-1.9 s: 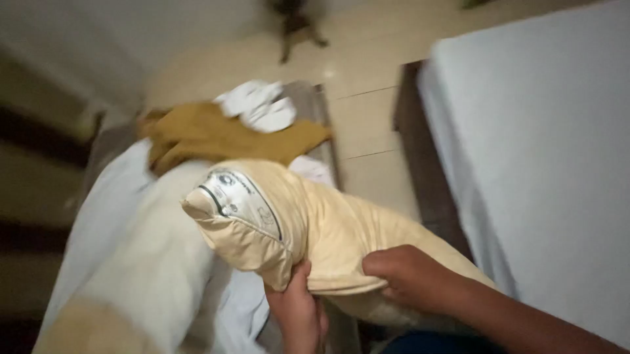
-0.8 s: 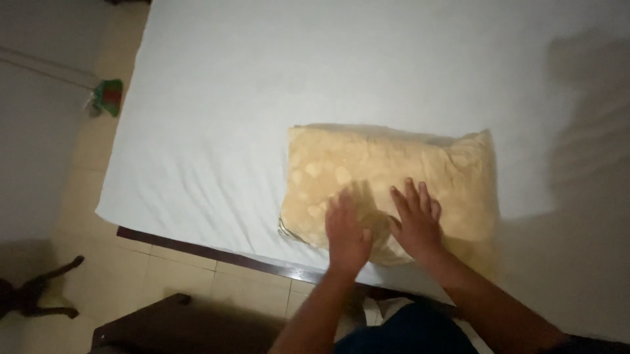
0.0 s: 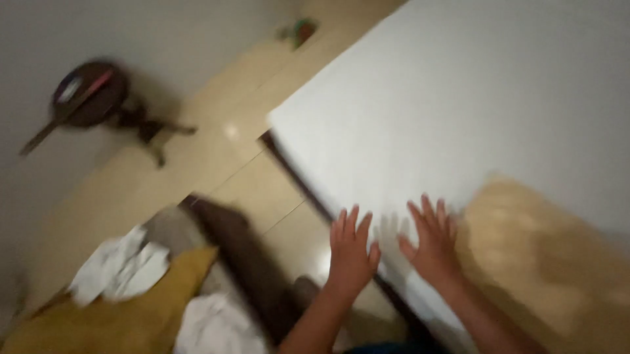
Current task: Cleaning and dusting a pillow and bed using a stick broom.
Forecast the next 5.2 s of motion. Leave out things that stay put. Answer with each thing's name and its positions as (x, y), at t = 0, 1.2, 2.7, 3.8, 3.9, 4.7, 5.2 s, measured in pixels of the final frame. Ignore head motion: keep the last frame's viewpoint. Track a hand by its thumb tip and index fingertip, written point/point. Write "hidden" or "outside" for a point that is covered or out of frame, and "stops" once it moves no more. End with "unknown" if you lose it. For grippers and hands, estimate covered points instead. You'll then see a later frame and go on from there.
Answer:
stick broom with red handle: (69, 110) (69, 110) (77, 156) (138, 106) (147, 91) (278, 141) (465, 172)
left hand: (375, 246)/(370, 216) (153, 147)/(137, 136) (109, 153)/(96, 159) (156, 136)/(166, 144) (167, 130)/(176, 139) (276, 196)/(283, 205) (426, 218)/(442, 223)
right hand: (401, 239)/(409, 205) (162, 143)/(154, 129) (149, 146)/(148, 145) (171, 136)/(174, 143) (178, 133)/(182, 140) (263, 198)/(270, 206) (396, 248)/(412, 254)

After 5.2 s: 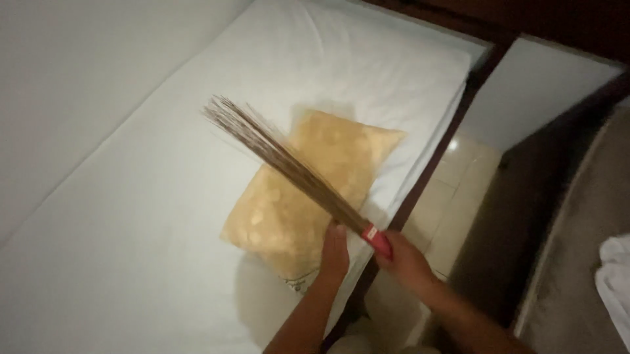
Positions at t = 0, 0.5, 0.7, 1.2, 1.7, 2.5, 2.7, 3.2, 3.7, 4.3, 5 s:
yellow pillow: (310, 192) (310, 192) (306, 187) (305, 184) (323, 179) (320, 170) stops
stick broom with red handle: (300, 177) (306, 104) (293, 113) (326, 122) (427, 141) (345, 122) (347, 119) (389, 84) (386, 86) (373, 119) (400, 103)
left hand: (339, 227)/(340, 214) (350, 239)/(321, 210) (324, 214)/(324, 215) (331, 231)/(327, 228) (343, 216)/(334, 209) (339, 183)/(305, 179) (339, 183)/(305, 179) (336, 188)/(308, 183) (361, 194)/(319, 176) (358, 192)/(316, 177) (358, 154)/(333, 145)
right hand: (377, 256)/(378, 239) (377, 168)/(377, 152) (373, 173)/(370, 162) (380, 178)/(376, 166) (403, 188)/(399, 177) (375, 186)/(375, 175) (376, 183)/(375, 171) (390, 174)/(391, 163) (391, 178)/(391, 166) (386, 181)/(389, 179) (397, 172)/(396, 170)

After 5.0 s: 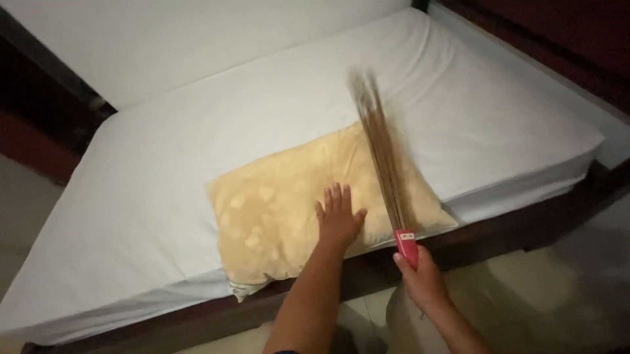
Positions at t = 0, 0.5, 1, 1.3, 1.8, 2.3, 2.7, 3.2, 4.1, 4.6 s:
stick broom with red handle: (385, 169) (387, 138) (372, 174) (394, 152) (351, 184) (300, 231) (398, 180) (376, 182) (282, 255) (318, 203)
left hand: (363, 209)/(345, 186) (357, 220)/(340, 195) (351, 222)/(332, 196) (326, 232)/(306, 208) (309, 248)/(290, 224) (303, 246)/(283, 224) (295, 248)/(273, 227) (300, 243)/(283, 222) (267, 229)/(265, 212) (301, 227)/(285, 205)
right hand: (398, 256)/(403, 253) (394, 254)/(405, 247) (392, 264)/(405, 265) (390, 263)/(405, 250) (384, 275)/(394, 260) (358, 302)/(361, 287) (393, 262)/(401, 259) (387, 261)/(402, 252) (344, 309)/(346, 284) (368, 283)/(377, 263)

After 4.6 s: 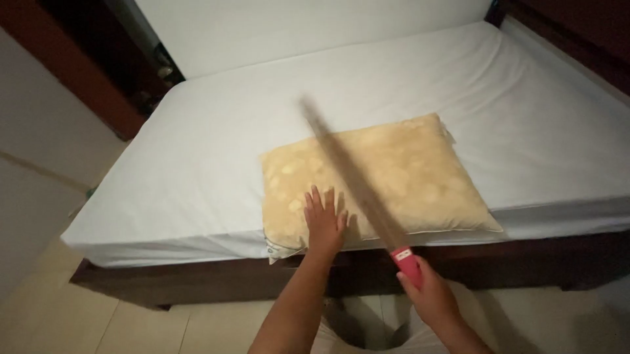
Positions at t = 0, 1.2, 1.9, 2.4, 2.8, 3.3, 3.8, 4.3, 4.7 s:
stick broom with red handle: (362, 192) (399, 164) (433, 174) (432, 173) (433, 162) (397, 175) (390, 183) (385, 183) (400, 174)
left hand: (343, 211)/(332, 188) (365, 221)/(351, 193) (376, 236)/(367, 199) (372, 237)/(366, 197) (369, 236)/(366, 199) (358, 230)/(363, 207) (359, 212)/(366, 210) (482, 247)/(497, 247) (359, 164)/(369, 166)
right hand: (400, 276)/(412, 259) (422, 274)/(437, 260) (435, 265)/(451, 256) (433, 263)/(446, 256) (434, 267)/(452, 258) (412, 265)/(427, 254) (408, 269)/(421, 259) (403, 277)/(415, 268) (412, 253)/(427, 244)

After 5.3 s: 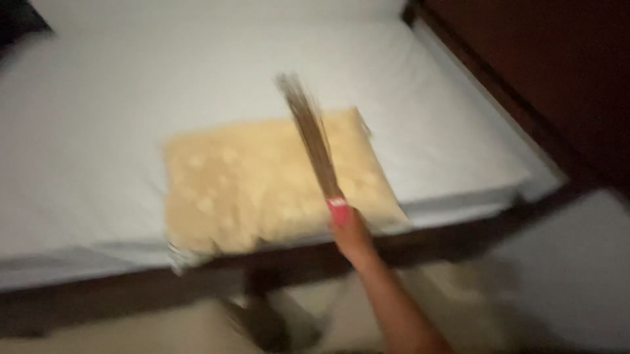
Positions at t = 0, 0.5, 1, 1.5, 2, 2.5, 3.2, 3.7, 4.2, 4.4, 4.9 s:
stick broom with red handle: (316, 152) (284, 122) (290, 142) (311, 165) (333, 139) (337, 142) (321, 137) (296, 169) (293, 187) (278, 160) (289, 171)
left hand: (179, 332)/(215, 310) outside/(249, 347) (287, 227)/(267, 199) (287, 234)/(266, 201) (286, 235)/(266, 202) (281, 228)/(266, 194) (285, 227)/(268, 193) (269, 236)/(254, 205) (266, 241)/(256, 208) stops
right hand: (332, 218)/(342, 209) (317, 218)/(331, 202) (317, 223)/(329, 213) (336, 247)/(345, 236) (344, 244)/(355, 234) (342, 239)/(355, 230) (332, 249)/(345, 234) (329, 258)/(338, 246) (322, 262)/(333, 252) (316, 261)/(328, 247) (320, 257)/(329, 246)

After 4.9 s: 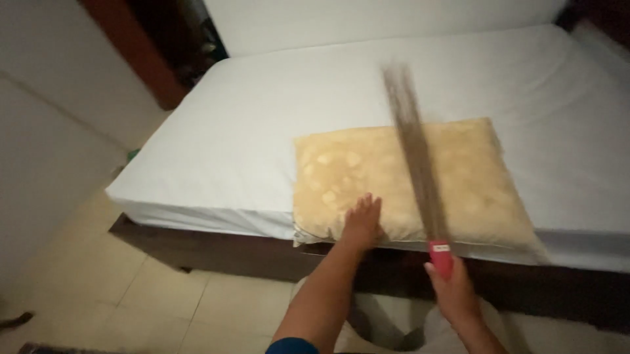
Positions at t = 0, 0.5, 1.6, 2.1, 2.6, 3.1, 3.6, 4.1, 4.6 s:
stick broom with red handle: (420, 172) (414, 183) (422, 176) (440, 146) (432, 171) (410, 188) (417, 166) (422, 182) (416, 171)
right hand: (429, 265)/(442, 259) (430, 261)/(443, 258) (431, 268)/(445, 261) (436, 265)/(449, 260) (436, 265)/(446, 261) (429, 274)/(445, 263) (431, 274)/(445, 262) (431, 276)/(443, 269) (432, 280)/(445, 269)

